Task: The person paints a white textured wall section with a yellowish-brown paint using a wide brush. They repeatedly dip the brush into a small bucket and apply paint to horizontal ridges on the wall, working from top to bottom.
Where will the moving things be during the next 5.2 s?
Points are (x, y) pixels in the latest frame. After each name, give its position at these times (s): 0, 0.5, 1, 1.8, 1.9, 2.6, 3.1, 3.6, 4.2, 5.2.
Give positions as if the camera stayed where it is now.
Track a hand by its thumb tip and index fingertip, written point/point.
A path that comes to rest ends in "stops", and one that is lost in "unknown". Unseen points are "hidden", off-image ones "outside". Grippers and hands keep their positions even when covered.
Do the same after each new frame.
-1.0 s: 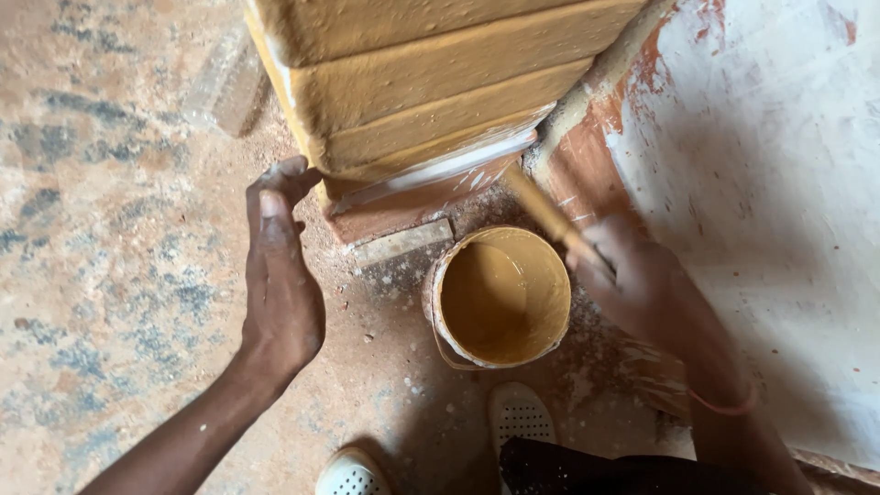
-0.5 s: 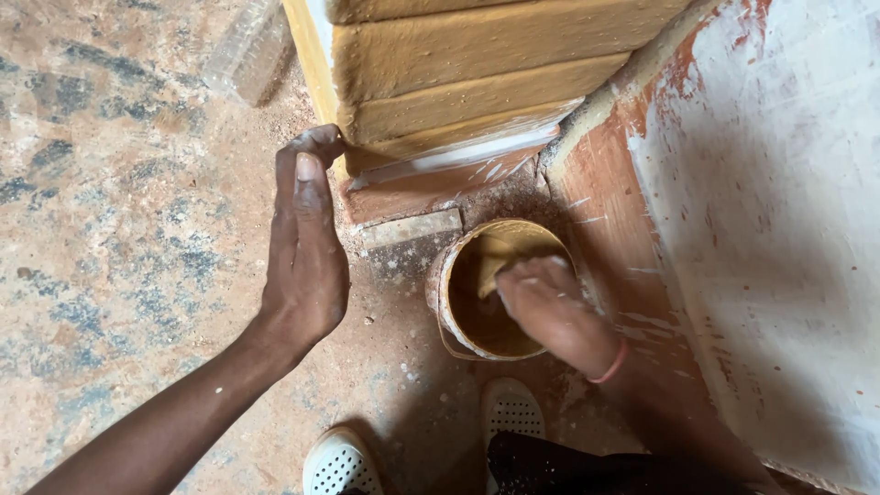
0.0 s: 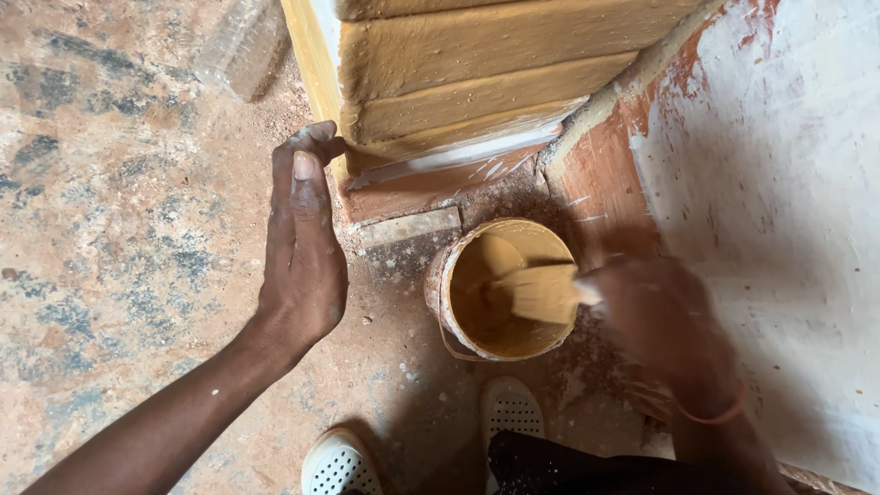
wide paintbrush: (561, 293) (656, 298) (626, 298) (620, 301) (620, 303) (566, 241) (428, 197) (438, 199) (487, 192) (582, 186)
left hand: (303, 166)/(334, 133) (307, 166)/(337, 131) (307, 168)/(339, 133) (308, 171)/(349, 141) (284, 159)/(330, 140) (192, 65)/(198, 28) (294, 138)/(329, 132) (296, 141)/(339, 137) (298, 144)/(338, 141) (295, 151)/(339, 152)
right hand: (599, 283)/(584, 284) (693, 315)/(675, 286) (683, 294)/(663, 288) (657, 333)/(660, 294) (652, 330)/(659, 291) (598, 276)/(596, 268) (460, 238)/(448, 254) (469, 239)/(457, 250) (502, 229)/(479, 239) (584, 209)/(547, 220)

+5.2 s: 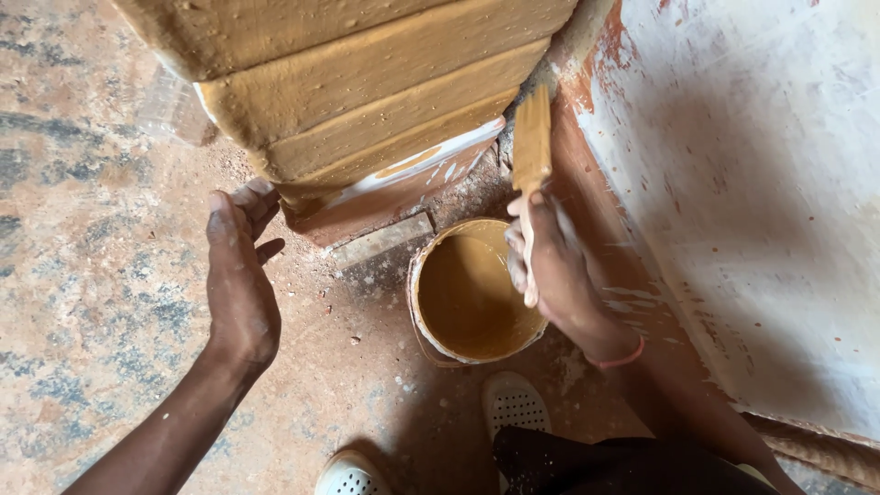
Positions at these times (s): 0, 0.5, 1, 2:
wide paintbrush: (531, 172) (484, 182) (484, 182) (475, 191)
left hand: (204, 208)/(270, 189) (196, 209)/(262, 183) (188, 206)/(269, 178) (185, 213)/(268, 181)
right hand: (535, 196)/(504, 212) (504, 220)/(485, 236) (488, 194)/(465, 220) (504, 206)/(477, 233)

